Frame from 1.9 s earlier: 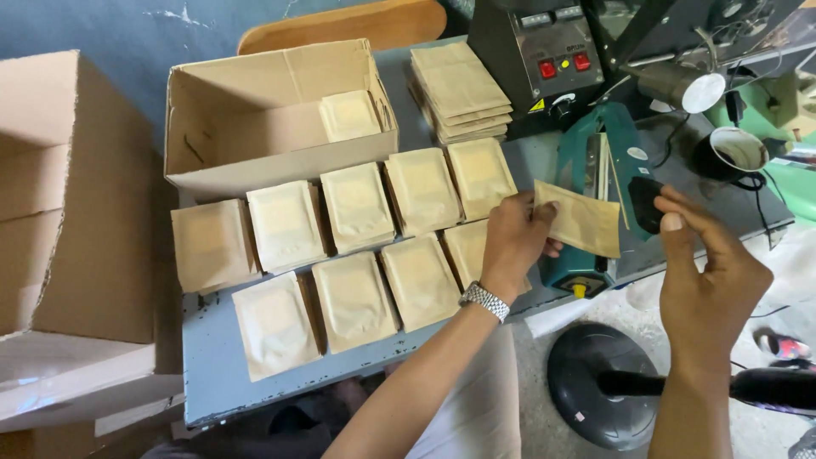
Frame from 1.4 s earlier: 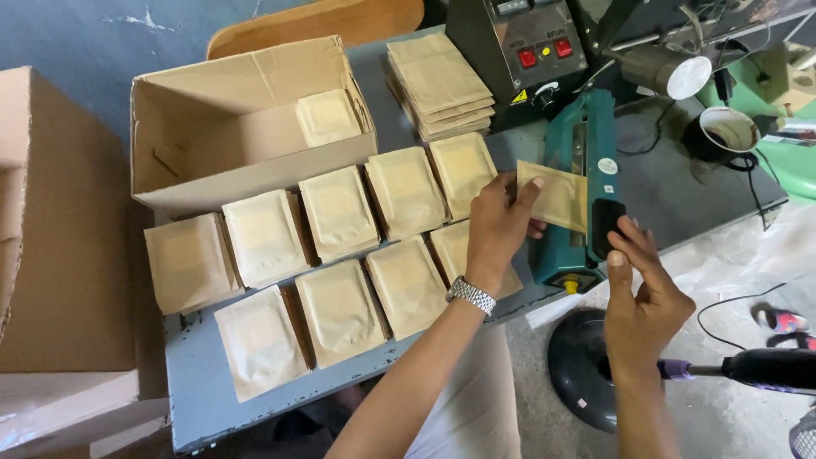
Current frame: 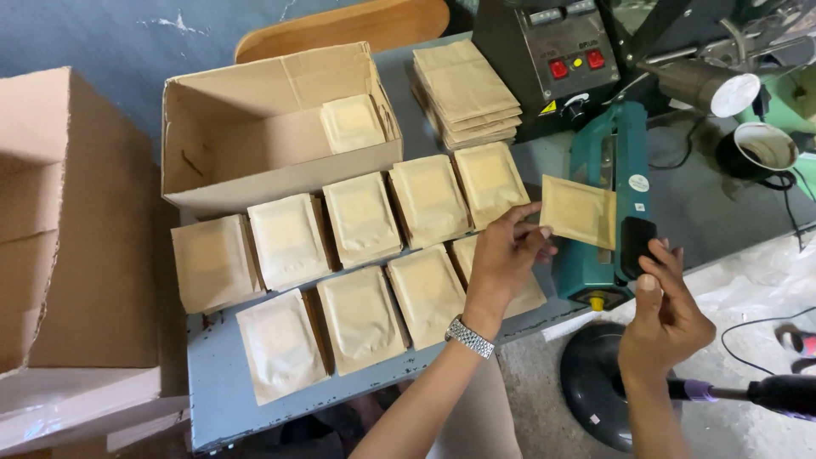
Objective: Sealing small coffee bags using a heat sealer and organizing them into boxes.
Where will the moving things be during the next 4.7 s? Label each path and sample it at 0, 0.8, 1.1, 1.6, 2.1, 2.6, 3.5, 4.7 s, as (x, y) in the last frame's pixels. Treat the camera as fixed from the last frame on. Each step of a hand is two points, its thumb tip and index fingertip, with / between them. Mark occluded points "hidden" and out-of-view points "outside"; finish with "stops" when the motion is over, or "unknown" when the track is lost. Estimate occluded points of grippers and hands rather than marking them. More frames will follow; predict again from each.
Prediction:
kraft paper coffee bag: (579, 212) (575, 210) (575, 211) (576, 212) (576, 212) (587, 228) (583, 205) (576, 204)
left hand: (547, 229)/(543, 204) (549, 229)/(540, 203) (550, 231)/(540, 203) (554, 225)/(541, 205) (560, 236)/(538, 192) (547, 240)/(561, 224) (555, 183)/(548, 175) (534, 191)/(536, 179)
right hand: (647, 271)/(645, 259) (647, 270)/(645, 258) (646, 271)/(644, 258) (647, 270)/(645, 258) (646, 271)/(644, 258) (676, 254)/(668, 239) (658, 258)/(655, 246) (648, 272)/(645, 260)

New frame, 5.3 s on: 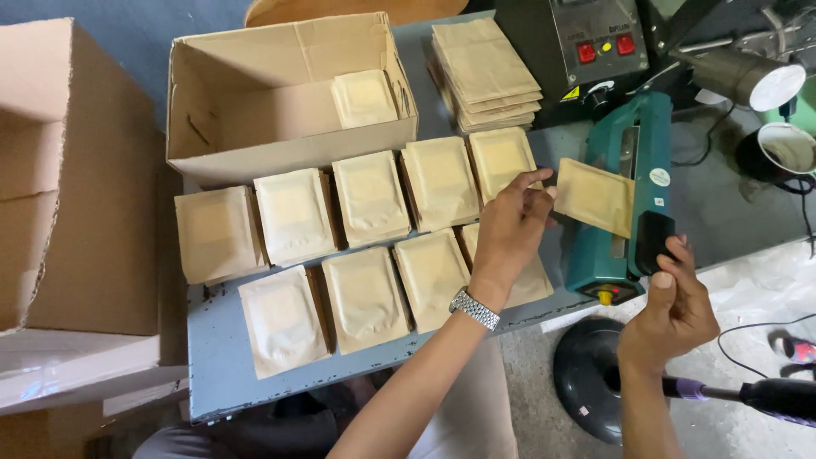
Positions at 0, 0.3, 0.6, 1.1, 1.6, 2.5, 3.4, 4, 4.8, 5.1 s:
kraft paper coffee bag: (594, 198) (594, 196) (595, 198) (596, 197) (595, 198) (595, 201) (522, 226) (388, 320) (352, 358) (340, 355)
left hand: (551, 189)/(553, 174) (550, 189)/(555, 175) (550, 190)/(556, 174) (552, 191)/(560, 178) (552, 190)/(561, 178) (566, 198)/(557, 174) (495, 282)/(449, 237) (353, 305)/(358, 300) (314, 331)/(321, 348) (280, 335)/(295, 356)
right hand: (668, 269)/(664, 256) (666, 270)/(662, 257) (667, 269)/(663, 256) (668, 268)/(664, 256) (667, 269)/(663, 257) (670, 270)/(668, 256) (629, 291)/(667, 292) (388, 282)/(435, 298) (351, 317)/(358, 316) (374, 299)/(376, 298)

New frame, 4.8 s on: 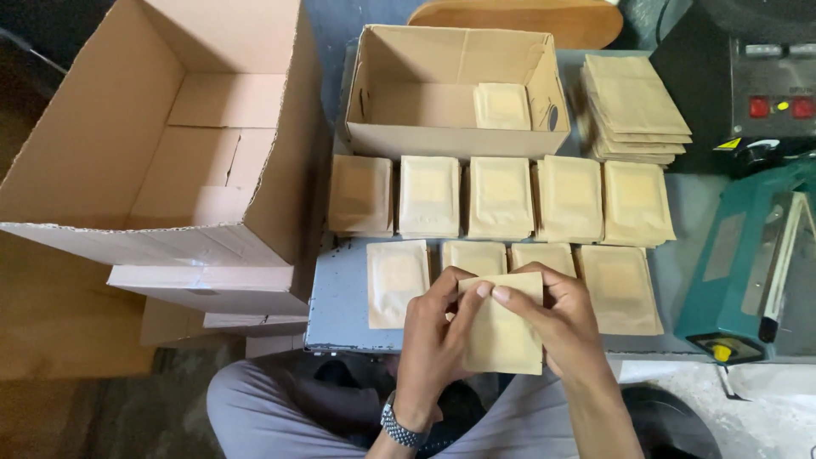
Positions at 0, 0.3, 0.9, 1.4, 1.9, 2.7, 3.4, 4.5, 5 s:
kraft paper coffee bag: (501, 323) (490, 318) (490, 334) (484, 333) (494, 355) (476, 341) (460, 302) (482, 294) (481, 300)
left hand: (487, 287)/(481, 305) (462, 281)/(456, 305) (466, 294)/(458, 301) (443, 284)/(453, 301) (445, 292)/(484, 305) (444, 298)/(450, 311) (444, 299)/(413, 345) (451, 329)/(471, 320) (456, 302)/(477, 325)
right hand: (500, 289)/(502, 291) (521, 279)/(522, 279) (498, 297)/(508, 308) (514, 285)/(511, 304) (500, 321)/(509, 322) (516, 300)/(526, 309) (489, 334)/(494, 342) (514, 319)/(511, 333) (481, 309)/(470, 263)

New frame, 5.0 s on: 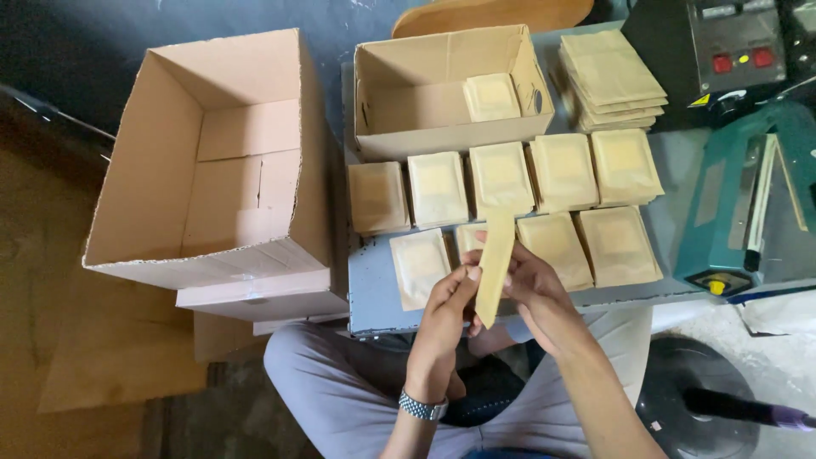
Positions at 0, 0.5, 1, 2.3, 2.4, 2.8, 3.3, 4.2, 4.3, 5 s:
kraft paper coffee bag: (495, 266) (467, 268) (479, 257) (377, 190) stops
left hand: (475, 272)/(495, 287) (441, 246)/(444, 251) (479, 254)/(468, 256) (351, 208)/(344, 187) (356, 211)/(345, 184) (362, 211)/(353, 185) (383, 215)/(352, 182) (381, 252)/(350, 230) stops
right hand: (495, 272)/(481, 238) (471, 254)/(479, 252) (484, 255)/(488, 248) (392, 190)/(389, 173) (389, 190)/(384, 170) (392, 191)/(379, 170) (387, 204)/(379, 180) (497, 112)/(499, 92) (499, 114)/(500, 93) (471, 106)/(494, 75)

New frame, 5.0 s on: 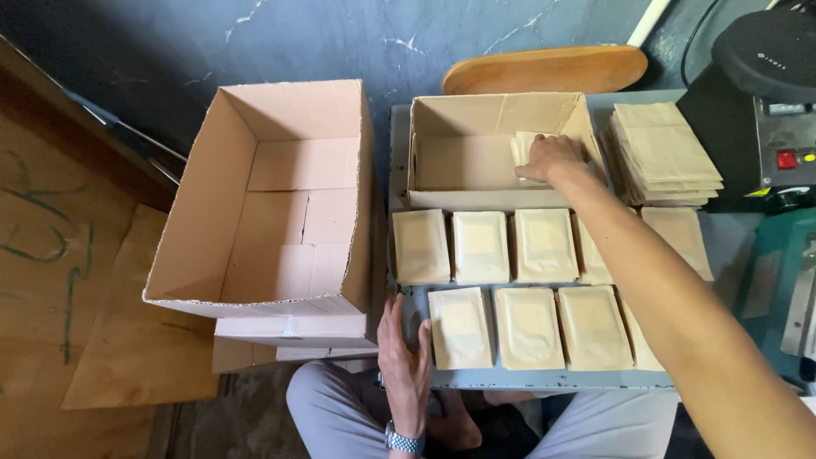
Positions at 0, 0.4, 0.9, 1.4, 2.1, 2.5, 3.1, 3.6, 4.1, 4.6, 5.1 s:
kraft paper coffee bag: (535, 154) (538, 154) (559, 140) (543, 311) (567, 292) (602, 286) (772, 304) outside (811, 283) outside outside
left hand: (425, 322)/(400, 297) (427, 323)/(402, 297) (413, 327)/(406, 311) (531, 320)/(509, 344) (555, 307)/(545, 297) (566, 293)/(563, 292) (733, 297)/(736, 296) (783, 277)/(780, 280) (786, 281)/(766, 265) (790, 295)/(777, 260) (786, 307)/(798, 269)
right hand: (517, 170)/(541, 141) (527, 158)/(543, 156) (581, 130)/(581, 125) (583, 278)/(592, 311) (605, 325)/(595, 336) (669, 331)/(646, 332) outside outside outside outside outside

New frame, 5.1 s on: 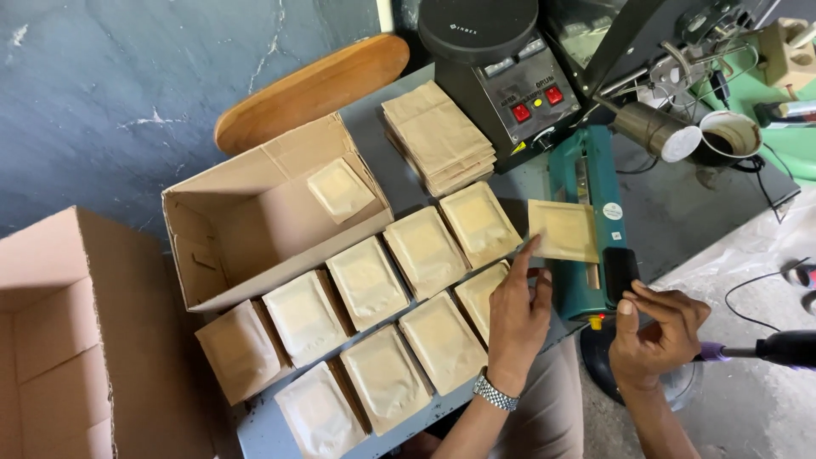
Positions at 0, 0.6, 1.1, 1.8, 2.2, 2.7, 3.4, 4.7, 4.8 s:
kraft paper coffee bag: (562, 231) (563, 230) (568, 229) (567, 230) (569, 230) (572, 249) (572, 243) (565, 225) (566, 227)
teal heat sealer lever with black grip: (609, 218) (609, 218) (610, 218) (609, 220) (609, 221) (621, 211) (628, 200) (615, 218) (615, 219)
left hand: (543, 276)/(539, 234) (541, 273)/(543, 231) (554, 262)/(541, 221) (540, 269)/(539, 222) (543, 268)/(544, 224) (541, 263)/(554, 248) (536, 224)/(541, 232) (532, 248)/(528, 230) (533, 249)/(529, 230)
right hand: (629, 296)/(629, 298) (630, 298)/(628, 297) (629, 300)/(630, 296) (630, 299)/(631, 296) (630, 300)/(631, 297) (648, 293)/(661, 280) (668, 273)/(668, 264) (635, 305)/(634, 300) (633, 305)/(635, 301)

